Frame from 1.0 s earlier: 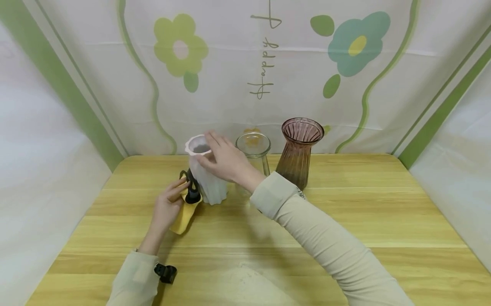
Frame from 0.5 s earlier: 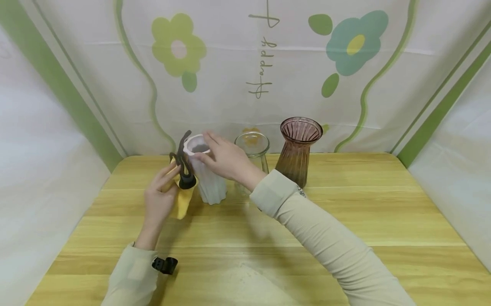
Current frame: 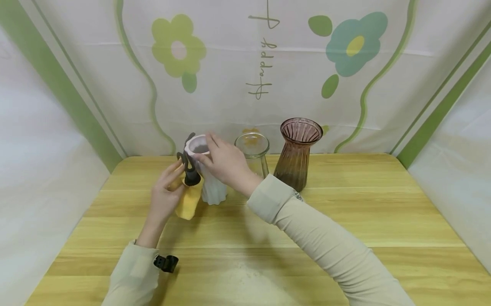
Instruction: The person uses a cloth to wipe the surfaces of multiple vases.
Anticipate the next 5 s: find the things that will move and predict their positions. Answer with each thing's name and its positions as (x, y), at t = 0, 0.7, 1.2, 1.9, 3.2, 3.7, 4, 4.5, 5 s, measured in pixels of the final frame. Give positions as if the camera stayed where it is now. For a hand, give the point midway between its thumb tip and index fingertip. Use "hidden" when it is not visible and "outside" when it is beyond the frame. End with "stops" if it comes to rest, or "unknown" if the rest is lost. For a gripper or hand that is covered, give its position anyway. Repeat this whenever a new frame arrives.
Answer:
yellow cloth with dark trim: (189, 190) (189, 208) (187, 194) (189, 201) (183, 204) (180, 203) (175, 201) (160, 199) (157, 200)
left hand: (182, 175) (186, 194) (179, 180) (183, 188) (178, 191) (175, 189) (169, 189) (153, 191) (150, 194)
right hand: (199, 143) (198, 144) (199, 143) (197, 143) (195, 145) (195, 151) (200, 155) (216, 153) (221, 148)

